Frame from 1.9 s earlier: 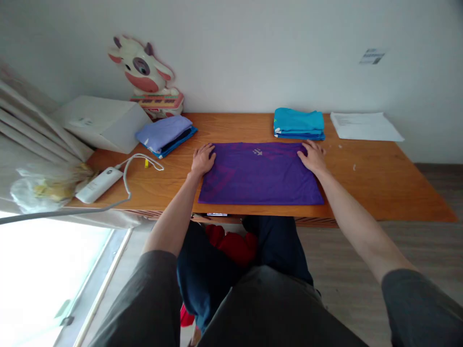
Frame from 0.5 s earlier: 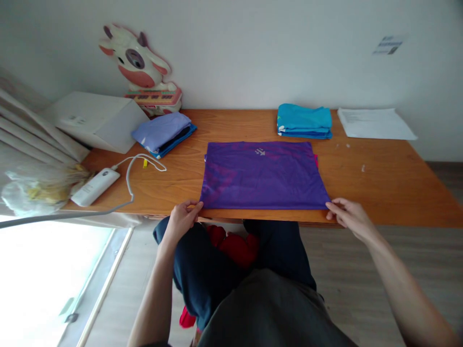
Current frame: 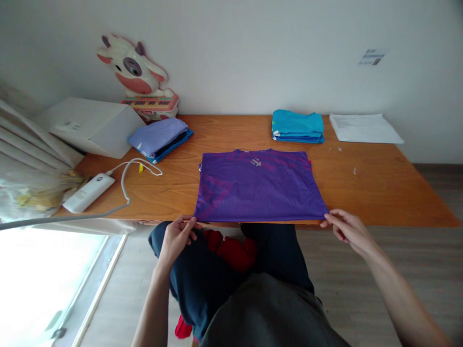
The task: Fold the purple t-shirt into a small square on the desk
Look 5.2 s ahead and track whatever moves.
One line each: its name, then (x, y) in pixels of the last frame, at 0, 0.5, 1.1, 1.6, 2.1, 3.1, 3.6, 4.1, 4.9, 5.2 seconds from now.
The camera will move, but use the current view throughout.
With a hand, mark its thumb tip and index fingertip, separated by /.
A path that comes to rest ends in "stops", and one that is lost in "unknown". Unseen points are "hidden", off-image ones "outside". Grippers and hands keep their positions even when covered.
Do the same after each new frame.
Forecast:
purple t-shirt: (260, 187) (259, 189) (258, 191) (259, 184) (259, 195) (259, 197) (256, 191) (256, 190) stops
left hand: (198, 217)/(197, 221) (197, 220)/(193, 226) (190, 216)/(189, 215) (187, 211)/(185, 209) (178, 208)/(177, 209) (189, 197)/(188, 197) (199, 178)/(199, 179) (200, 178)/(198, 177) (243, 182)/(242, 167) (243, 183)/(240, 168)
right hand: (325, 214)/(327, 218) (325, 218)/(328, 225) (332, 218)/(330, 213) (338, 206)/(337, 205) (345, 202)/(346, 199) (331, 188)/(327, 188) (308, 168)/(307, 171) (304, 172)/(308, 171) (260, 182)/(257, 169) (256, 184)/(255, 168)

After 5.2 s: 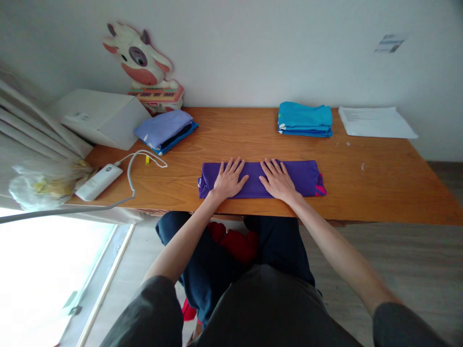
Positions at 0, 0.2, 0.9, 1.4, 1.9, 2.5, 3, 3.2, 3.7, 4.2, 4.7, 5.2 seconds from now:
left hand: (247, 176)/(245, 161) (248, 177)/(246, 160) (252, 181)/(245, 161) (251, 180)/(245, 161) (252, 182)/(245, 161) (252, 181)/(245, 161) (240, 179)/(234, 160) (228, 178)/(221, 162) (226, 179)/(219, 161) (226, 179)/(219, 162) (224, 182)/(217, 165) (224, 184)/(216, 167)

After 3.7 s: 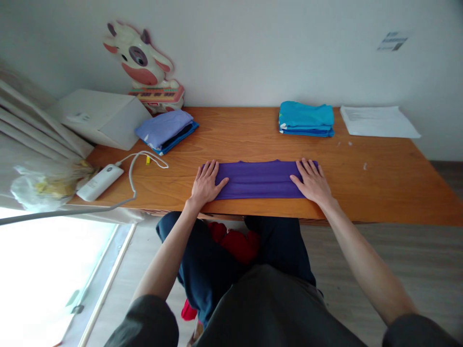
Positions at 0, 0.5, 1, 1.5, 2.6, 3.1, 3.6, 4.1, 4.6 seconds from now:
purple t-shirt: (260, 180) (260, 180) (259, 183) (258, 186) (257, 183) (257, 185) (256, 186) (256, 185) (255, 190)
left hand: (227, 179)/(220, 161) (227, 179)/(220, 162) (225, 182)/(218, 165) (224, 184)/(217, 167) (224, 182)/(216, 165) (221, 183)/(215, 168) (185, 206)/(173, 200) (206, 199)/(187, 195) (205, 206)/(206, 213)

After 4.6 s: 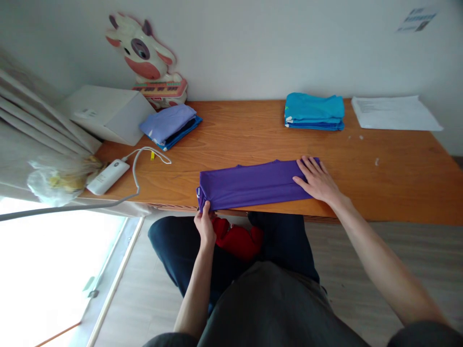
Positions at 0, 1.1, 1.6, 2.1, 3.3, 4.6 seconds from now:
purple t-shirt: (259, 185) (279, 181) (287, 180) stops
left hand: (209, 201)/(210, 208) (322, 226)/(314, 232) (304, 199)/(294, 180) (299, 193)/(289, 174) (284, 184)/(277, 167) (285, 177)/(278, 161)
right hand: (296, 178)/(298, 157) (295, 178)/(296, 156) (307, 178)/(307, 159) (311, 180)/(309, 161) (315, 187)/(317, 167) (297, 178)/(297, 162)

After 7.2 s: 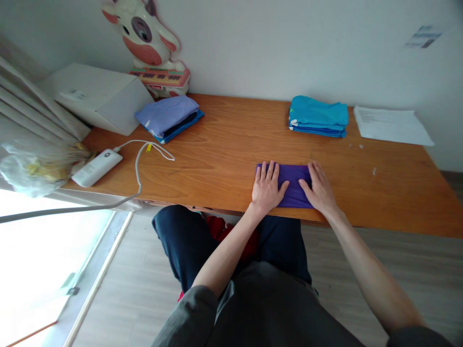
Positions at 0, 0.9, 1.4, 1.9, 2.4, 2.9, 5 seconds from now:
purple t-shirt: (292, 186) (291, 185) (293, 187) (293, 187) (294, 191) (293, 200) (296, 200)
left hand: (288, 182)/(278, 164) (288, 183)/(279, 165) (288, 184)/(279, 166) (288, 184)/(278, 166) (289, 187)/(280, 167) (306, 207)/(305, 188) (305, 210)/(298, 186)
right hand: (303, 180)/(310, 162) (313, 183)/(320, 175) (313, 185)/(326, 171) (320, 186)/(326, 171) (315, 196)/(324, 172) (314, 214)/(333, 198) unknown

